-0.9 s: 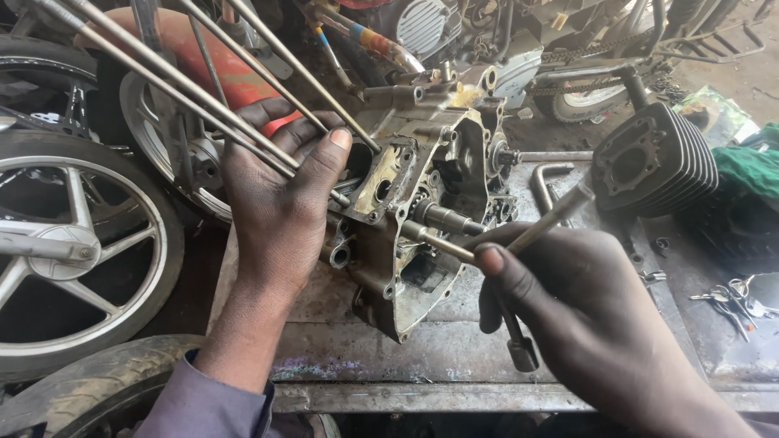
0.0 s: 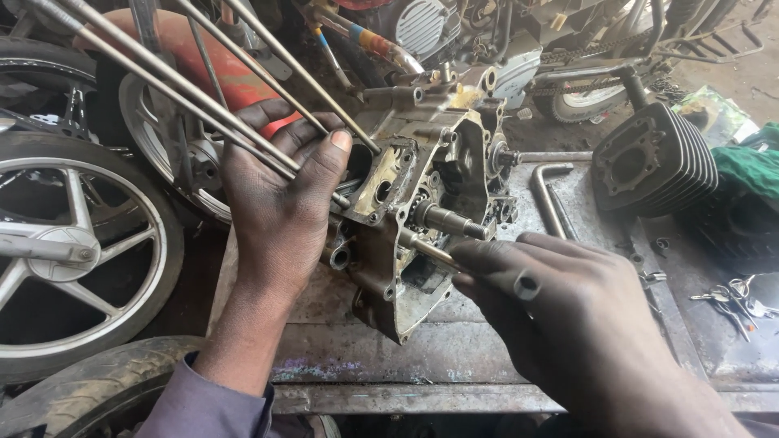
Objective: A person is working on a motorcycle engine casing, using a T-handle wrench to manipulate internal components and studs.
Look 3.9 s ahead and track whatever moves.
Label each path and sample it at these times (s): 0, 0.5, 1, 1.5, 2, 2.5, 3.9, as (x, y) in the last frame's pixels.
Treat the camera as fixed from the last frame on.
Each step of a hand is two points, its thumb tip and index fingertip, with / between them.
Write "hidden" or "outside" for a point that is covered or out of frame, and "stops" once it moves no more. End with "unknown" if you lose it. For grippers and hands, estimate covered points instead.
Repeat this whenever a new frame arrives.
right hand: (457, 284)/(450, 264) (477, 242)/(477, 352) (454, 277)/(450, 262) (477, 236)/(480, 335) (456, 278)/(450, 260) (463, 272)/(461, 322) (459, 258)/(475, 340)

